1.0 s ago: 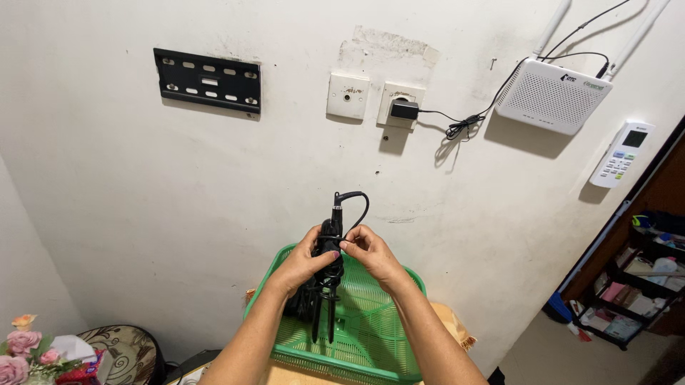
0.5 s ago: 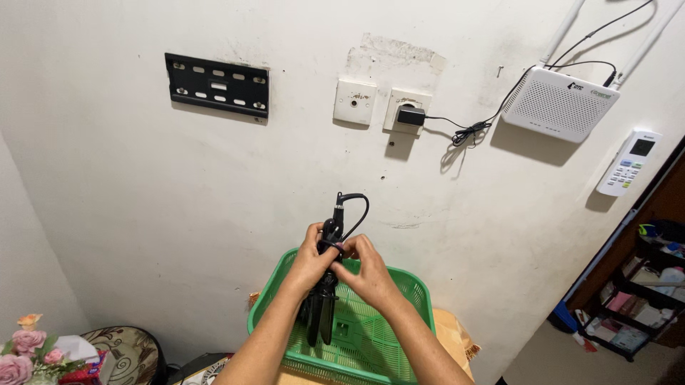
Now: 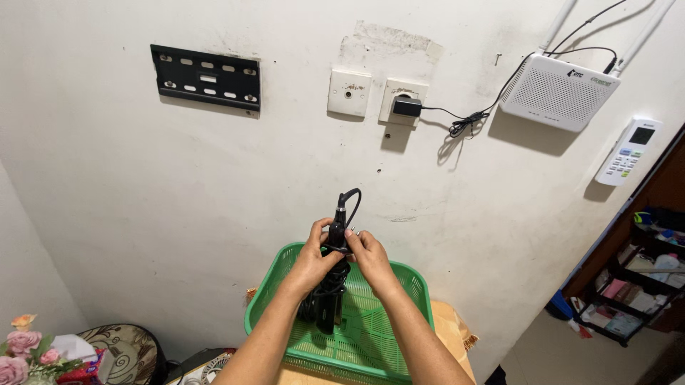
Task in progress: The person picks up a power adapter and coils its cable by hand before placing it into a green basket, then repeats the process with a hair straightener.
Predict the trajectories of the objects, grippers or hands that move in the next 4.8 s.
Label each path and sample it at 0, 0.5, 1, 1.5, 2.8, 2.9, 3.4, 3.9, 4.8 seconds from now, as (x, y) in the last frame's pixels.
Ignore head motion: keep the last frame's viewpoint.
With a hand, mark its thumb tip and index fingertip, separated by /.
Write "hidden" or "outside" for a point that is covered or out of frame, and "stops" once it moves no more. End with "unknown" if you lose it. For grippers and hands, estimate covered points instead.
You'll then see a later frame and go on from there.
black hair straightener with wrapped cord: (334, 267) (346, 274) (348, 277) (351, 276) (341, 300) (339, 298) (362, 286) (390, 317) (395, 317)
left hand: (341, 253)/(333, 221) (345, 243)/(348, 236) (336, 235)/(335, 233) (341, 220)/(333, 230) (311, 289)/(309, 278) (312, 290)/(310, 278) (313, 291)/(311, 279) (319, 295)/(318, 284) (321, 295)/(318, 284)
right hand: (348, 233)/(349, 248) (359, 232)/(355, 243) (352, 231)/(348, 241) (347, 259)/(362, 241) (337, 287)/(333, 296) (336, 285)/(334, 294) (359, 272)/(359, 274) (383, 305)/(384, 311) (392, 302)/(394, 304)

